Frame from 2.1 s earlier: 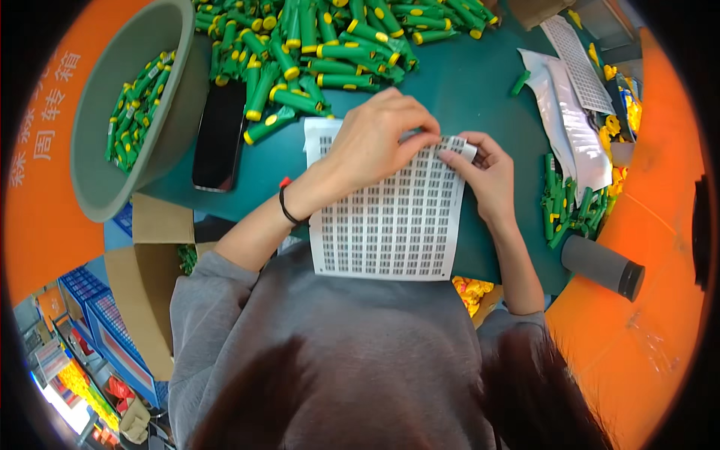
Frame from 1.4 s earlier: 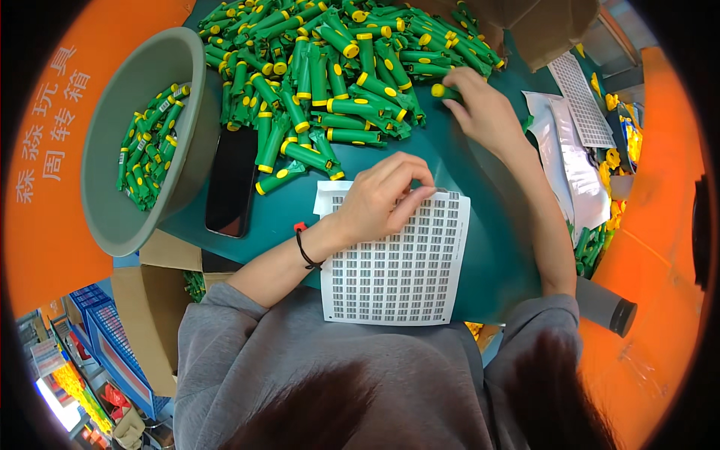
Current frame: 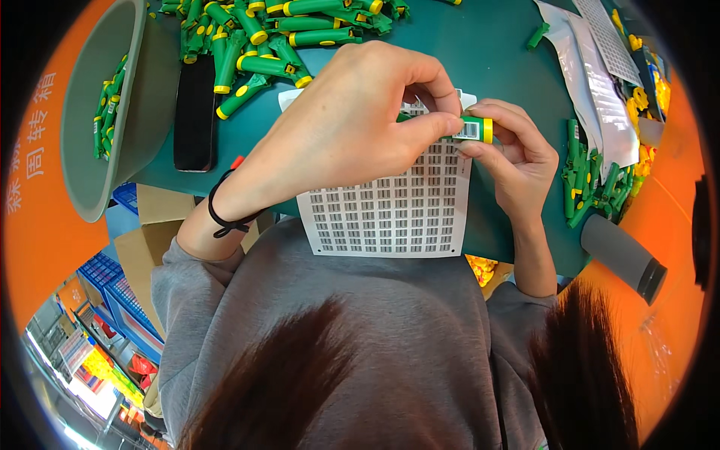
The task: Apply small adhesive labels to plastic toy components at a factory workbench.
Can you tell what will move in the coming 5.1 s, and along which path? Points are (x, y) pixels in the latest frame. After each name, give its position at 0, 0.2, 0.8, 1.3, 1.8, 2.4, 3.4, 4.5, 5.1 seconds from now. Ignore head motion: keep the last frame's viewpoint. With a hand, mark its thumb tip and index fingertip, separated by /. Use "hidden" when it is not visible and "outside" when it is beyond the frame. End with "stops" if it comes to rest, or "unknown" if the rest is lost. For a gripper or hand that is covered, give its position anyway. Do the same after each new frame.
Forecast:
white barcode label sheet: (385, 186) (385, 186) (385, 186) (385, 175) (388, 177) (388, 177) (371, 169) (391, 197) (389, 208)
green toy tube with yellow cap: hidden outside outside (507, 73) (482, 97) (482, 111) hidden hidden hidden
left hand: (448, 126)/(440, 114) (455, 134)/(444, 128) (280, 56)/(277, 35) (447, 101)/(440, 86) (468, 106)/(471, 90) (482, 110)/(478, 101) (136, 109)/(119, 99) (331, 122)/(323, 80) (329, 125)/(322, 91)
right hand: (460, 148)/(472, 108) (457, 152)/(466, 109) (453, 6)/outside (517, 103)/(518, 76) (493, 123)/(502, 88) (487, 133)/(503, 95) (457, 123)/(470, 80) (475, 117)/(479, 88) (473, 131)/(474, 116)

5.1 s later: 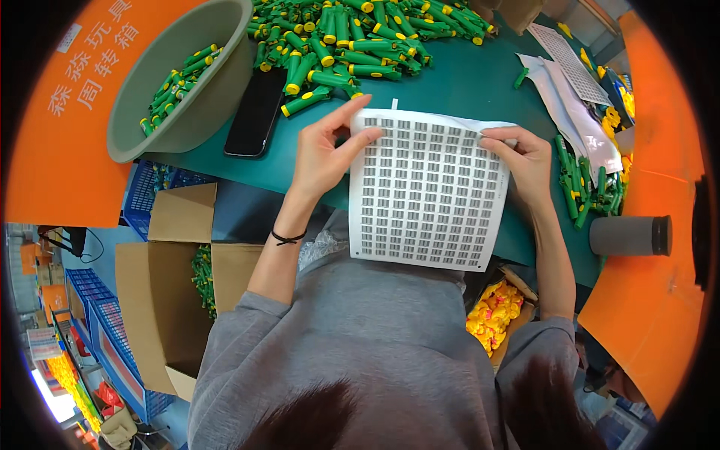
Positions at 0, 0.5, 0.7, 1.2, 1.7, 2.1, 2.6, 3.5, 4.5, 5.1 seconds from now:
white barcode label sheet: (428, 191) (414, 200) (414, 190) (417, 187) (420, 191) (415, 191) (413, 194) (412, 194) (413, 192) (408, 190)
left hand: (376, 132)/(373, 106) (353, 126)/(361, 127) (356, 121)/(362, 121) (357, 115)/(362, 108) (413, 142)/(420, 114) (408, 139)/(410, 114) (407, 141)/(411, 115) (405, 139)/(401, 114) (376, 134)/(369, 107) (360, 121)/(359, 109)
right hand: (485, 144)/(484, 132) (473, 146)/(469, 130) (475, 146)/(474, 136) (475, 139)/(469, 131) (474, 143)/(473, 131) (444, 141)/(446, 122) (442, 140)/(439, 119) (427, 136)/(423, 116) (409, 137)/(401, 114) (404, 136)/(392, 112)

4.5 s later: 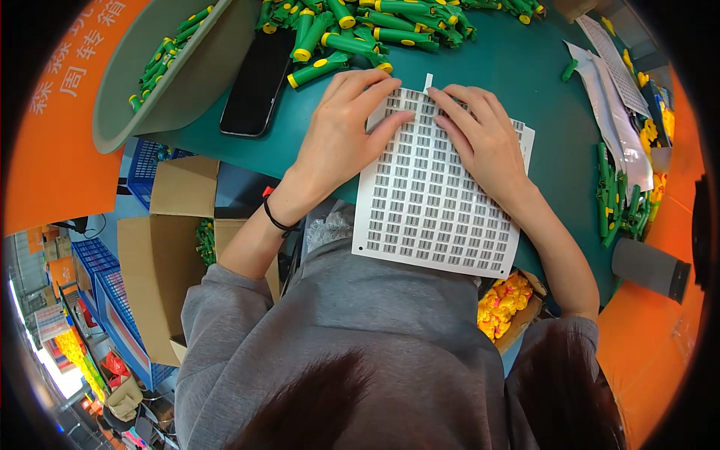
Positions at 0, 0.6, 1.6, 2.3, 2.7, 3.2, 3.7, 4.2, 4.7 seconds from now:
white barcode label sheet: (441, 186) (436, 183) (449, 169) (456, 179) (456, 179) (456, 179) (456, 179) (445, 173) (449, 181)
green toy tube with yellow cap: hidden hidden (461, 30) (488, 104) (493, 105) (496, 107) (346, 22) hidden hidden
green toy tube with yellow cap: hidden hidden hidden hidden hidden hidden hidden (443, 38) (540, 94)
left hand: (403, 114)/(397, 80) (384, 97)/(384, 81) (383, 89)/(379, 73) (495, 93)/(492, 86) (501, 96)/(496, 88) (504, 100)/(495, 91) (333, 17)/(342, 30) (411, 99)/(412, 81) (414, 105)/(410, 98)
right hand: (442, 120)/(435, 93) (436, 118)/(424, 88) (481, 36)/(467, 17) (503, 130)/(507, 95) (505, 126)/(509, 96) (507, 129)/(511, 98) (477, 102)/(478, 71) (460, 54)/(467, 52) (536, 86)/(511, 78)

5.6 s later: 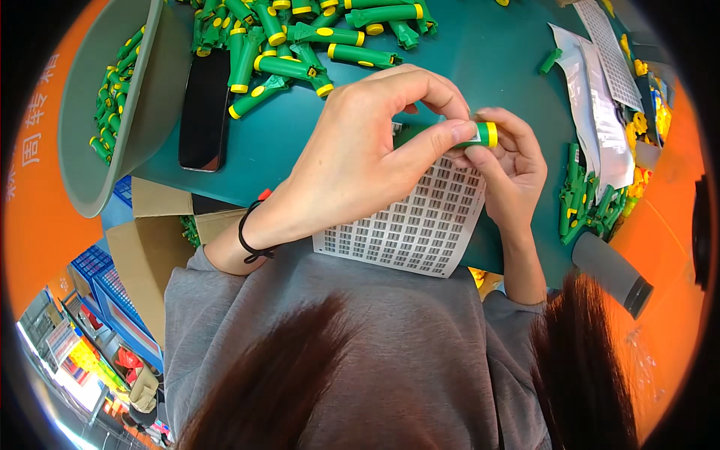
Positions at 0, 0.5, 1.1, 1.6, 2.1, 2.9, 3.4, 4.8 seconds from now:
green toy tube with yellow cap: (448, 134) (440, 140) (441, 143) (389, 137) (285, 95) hidden hidden hidden
green toy tube with yellow cap: (363, 55) (363, 55) (363, 55) (363, 55) (366, 58) (460, 129) (441, 122) (435, 146)
left hand: (455, 135)/(453, 121) (449, 141)/(445, 128) (449, 142)/(444, 131) (425, 150)/(421, 157) (268, 59)/(315, 97) (365, 120)/(363, 94) (367, 128)/(366, 115) (440, 142)/(431, 131)
right hand: (465, 156)/(480, 111) (458, 158)/(475, 120) (456, 164)/(472, 127) (438, 153)/(445, 121) (376, 64)/(367, 36) (468, 147)/(475, 121) (458, 145)/(463, 117) (447, 165)/(456, 125)

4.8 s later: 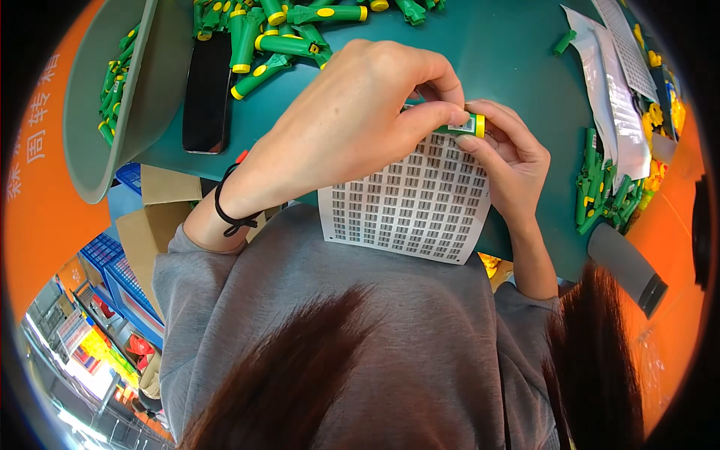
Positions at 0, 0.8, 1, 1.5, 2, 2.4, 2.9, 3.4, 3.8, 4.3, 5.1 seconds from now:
green toy tube with yellow cap: (446, 121) (427, 125) (163, 34) hidden hidden hidden hidden hidden hidden hidden hidden
green toy tube with yellow cap: outside outside outside outside (466, 102) (463, 120) (461, 122) (344, 46) hidden hidden hidden
green toy tube with yellow cap: hidden hidden hidden hidden hidden hidden hidden hidden outside (495, 89) (471, 128)
left hand: (451, 117)/(442, 105) (455, 133)/(444, 145) (143, 47)/(181, 32) (392, 114)/(393, 99) (407, 104)/(406, 96) (467, 123)/(463, 112) (467, 123)/(461, 112) (295, 47)/(326, 65) (347, 83)/(349, 63) (415, 108)/(411, 100) (480, 132)/(473, 118)
right hand: (460, 143)/(468, 101) (450, 144)/(451, 102) (439, 60)/(428, 18) (443, 8)/outside (488, 125)/(497, 88) (478, 143)/(491, 103) (477, 143)/(488, 104) (454, 91)/(450, 47) (393, 4)/outside (517, 108)/(516, 77) (485, 149)/(499, 115)

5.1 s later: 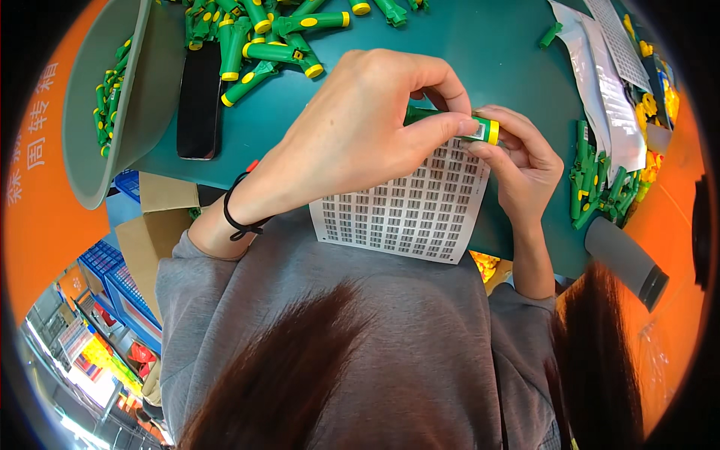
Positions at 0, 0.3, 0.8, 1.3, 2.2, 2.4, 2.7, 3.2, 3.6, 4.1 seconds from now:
green toy tube with yellow cap: (452, 124) (446, 126) (60, 121) hidden hidden hidden hidden hidden hidden hidden
green toy tube with yellow cap: (389, 9) (389, 9) (389, 9) (396, 6) (456, 121) (455, 123) (455, 124) (392, 87) hidden hidden
green toy tube with yellow cap: hidden hidden hidden hidden hidden hidden hidden hidden outside (523, 89)
left hand: (460, 127)/(452, 113) (452, 120)/(440, 112) (53, 108)/(62, 88) (422, 119)/(425, 101) (469, 125)/(463, 116) (470, 126)/(462, 118) (468, 124)/(460, 115) (377, 80)/(384, 90) (195, 58)/(189, 40) (433, 120)/(433, 113)
right hand: (469, 145)/(481, 110) (463, 148)/(472, 110) outside (421, 16)/outside (469, 147)/(483, 107) (468, 147)/(481, 108) (467, 148)/(479, 108) (457, 102)/(454, 63) (430, 9)/outside (523, 94)/(511, 68)

